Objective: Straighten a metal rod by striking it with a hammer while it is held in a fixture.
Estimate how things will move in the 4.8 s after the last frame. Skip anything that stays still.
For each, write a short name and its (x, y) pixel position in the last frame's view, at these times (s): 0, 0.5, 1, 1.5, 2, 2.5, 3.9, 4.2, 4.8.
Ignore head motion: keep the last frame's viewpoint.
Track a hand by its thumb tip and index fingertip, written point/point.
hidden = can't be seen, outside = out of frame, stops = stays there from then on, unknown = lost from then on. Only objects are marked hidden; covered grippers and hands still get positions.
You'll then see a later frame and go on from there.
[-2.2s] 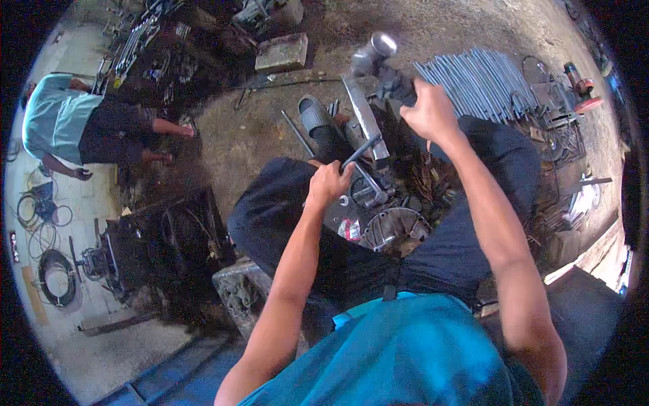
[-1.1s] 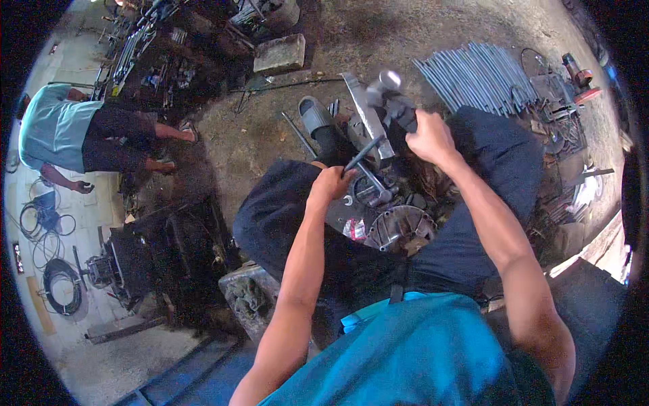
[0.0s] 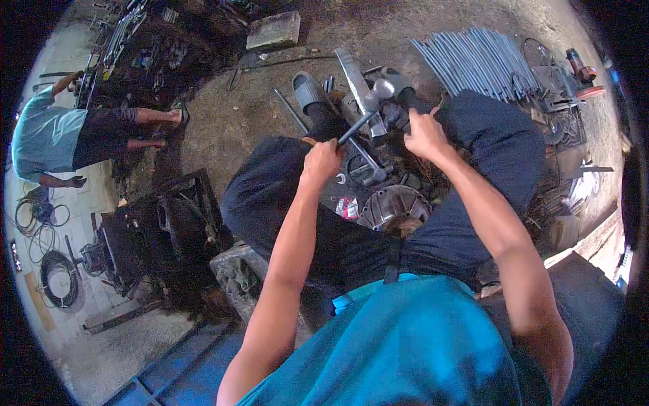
ball-peen hammer with black wrapped handle: (403, 95) (398, 55) (426, 13) (436, 0) (364, 27) (394, 83) (415, 26) (392, 102) (392, 106)
right hand: (412, 136)/(412, 119) (394, 81)/(401, 69) (391, 32)/(401, 20) outside (384, 51)/(390, 25) (411, 109)/(414, 94) (402, 55)/(415, 56) (407, 111)/(415, 104) (409, 121)/(413, 109)

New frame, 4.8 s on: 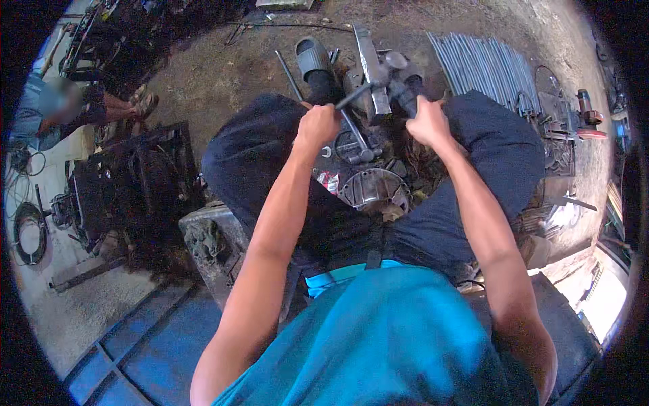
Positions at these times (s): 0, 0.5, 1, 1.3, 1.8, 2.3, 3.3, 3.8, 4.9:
ball-peen hammer with black wrapped handle: (400, 89) (431, 20) (389, 112) (389, 113) (388, 112) (379, 116) (379, 102) (384, 109) (404, 72)
gray metal rod: (334, 109) (324, 113) (324, 104) (336, 60) (368, 32) (369, 38) (322, 75) (308, 73) (296, 120)
left hand: (337, 113)/(328, 112) (327, 119)/(319, 119) (336, 100)/(323, 112) (348, 61)/(329, 78) (379, 55)/(334, 22) (373, 53)/(332, 26) (357, 80)/(328, 70) (344, 71)/(313, 68) (324, 119)/(301, 122)
right hand: (413, 108)/(420, 97) (407, 42)/(419, 43) (392, 141)/(396, 141) (389, 139)/(390, 141) (389, 138)/(393, 139) (385, 139)/(387, 131) (385, 121)/(386, 117) (388, 124)/(390, 118) (395, 92)/(398, 86)

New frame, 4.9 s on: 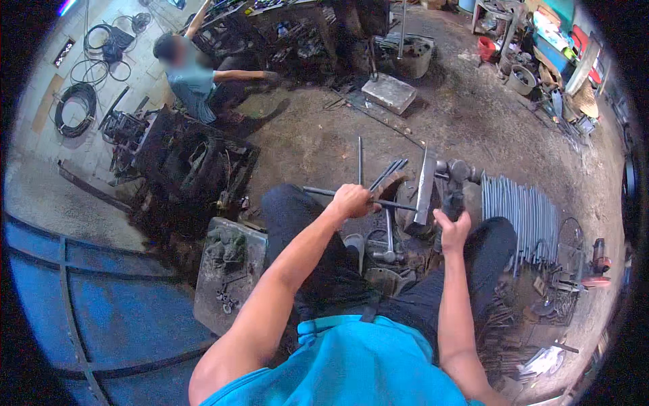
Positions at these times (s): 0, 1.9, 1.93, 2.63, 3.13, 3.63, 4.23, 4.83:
ball-peen hammer with black wrapped handle: (453, 198) (506, 129) (495, 137) (461, 184) (518, 119) (491, 112) (468, 131) (464, 138)
gray metal rod: (360, 199) (384, 197) stops
left hand: (380, 209)/(362, 203) (398, 206)/(382, 204) (398, 205)/(382, 203) (396, 205)/(379, 205) (395, 206)/(379, 205) (391, 207)/(378, 206) (395, 208)/(382, 201) (395, 208)/(380, 207)
right hand: (440, 210)/(444, 207) (473, 137)/(479, 139) (465, 152)/(473, 150) (451, 193)/(461, 184) (479, 134)/(484, 136) (468, 131)/(475, 138) (458, 151)/(471, 143) (454, 165)/(464, 162)

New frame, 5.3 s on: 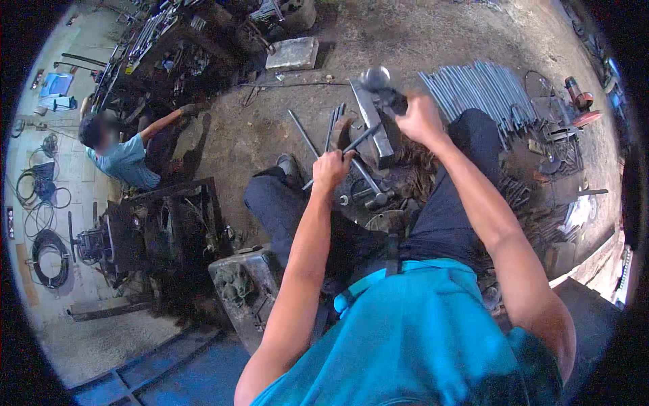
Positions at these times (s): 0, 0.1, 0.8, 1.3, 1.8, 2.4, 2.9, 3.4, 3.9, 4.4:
ball-peen hammer with black wrapped handle: (388, 97) (390, 60) (382, 56) (388, 67) (383, 92) (380, 93) (388, 101) (387, 112) (401, 120) (403, 95)
left hand: (353, 153)/(340, 161) (353, 152)/(340, 160) (348, 148)/(334, 162) (343, 147)/(334, 162) (344, 147)/(335, 161) (338, 148)/(329, 161) (346, 148)/(339, 160) (352, 152)/(343, 165) stops
right hand: (404, 114)/(407, 102) (393, 85)/(398, 70) (373, 81)/(379, 65) (385, 90)/(386, 75) (391, 110)/(396, 99) (394, 110)/(395, 99) (405, 116)/(405, 109) (406, 126)/(408, 119) (404, 120)/(401, 107) (398, 107)/(399, 100)

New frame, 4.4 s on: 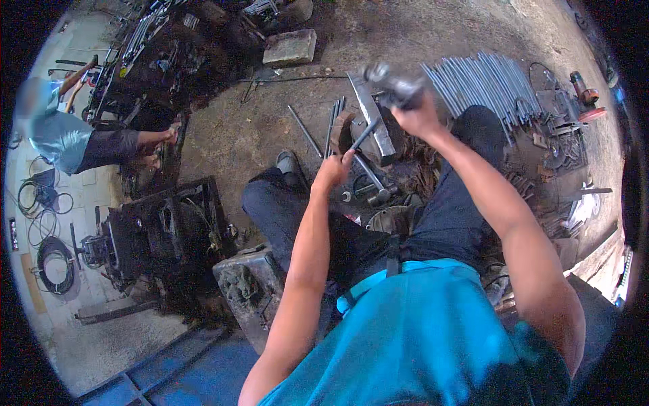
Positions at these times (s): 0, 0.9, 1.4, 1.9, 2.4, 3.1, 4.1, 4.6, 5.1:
ball-peen hammer with black wrapped handle: (404, 93) (372, 48) (389, 56) (396, 121) (408, 78) (392, 144) (395, 141) (391, 146) (386, 139)
gray metal rod: (343, 159) (344, 157) (342, 160) (341, 164) (347, 162) (315, 139) (303, 163) (311, 157) (306, 141)
left hand: (353, 150)/(343, 165) (352, 154)/(339, 166) (353, 154)/(339, 166) (357, 157)/(343, 170) (356, 158)/(341, 171) (309, 135)/(323, 156) (292, 158)/(311, 209) (296, 146)/(322, 188) (310, 142)/(311, 125)
right hand: (399, 107)/(400, 99) (385, 81)/(380, 62) (400, 85)/(409, 84) (410, 137)/(413, 127) (398, 99)/(400, 91) (393, 162)/(394, 163) (398, 160)/(402, 155) (392, 163)/(396, 152) (388, 159)/(393, 150)

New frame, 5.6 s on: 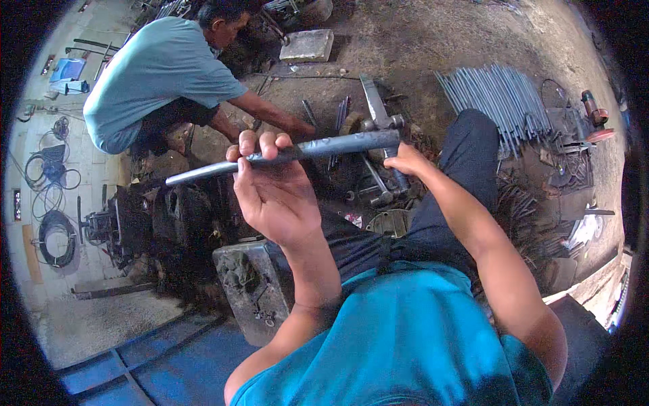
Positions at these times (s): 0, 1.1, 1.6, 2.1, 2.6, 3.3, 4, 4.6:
ball-peen hammer with black wrapped handle: (390, 152) (389, 146) (389, 145) (380, 131) (380, 131) hidden hidden hidden
gray metal rod: (284, 155) (300, 149) (291, 157) (293, 168) (286, 173) (297, 169) (303, 179) (304, 184)
left hand: (245, 162)/(241, 155) (258, 153)/(276, 143) (263, 156)/(277, 147) (274, 157)/(281, 155) (266, 165)/(273, 161) (275, 186)/(262, 171) (285, 196)/(266, 177) (277, 211)/(271, 188)
right hand: (386, 164)/(393, 154) (386, 166)/(393, 154) (386, 161)/(395, 146) (377, 150)/(389, 131) (379, 133)/(395, 116) (470, 73)/(385, 24) unknown

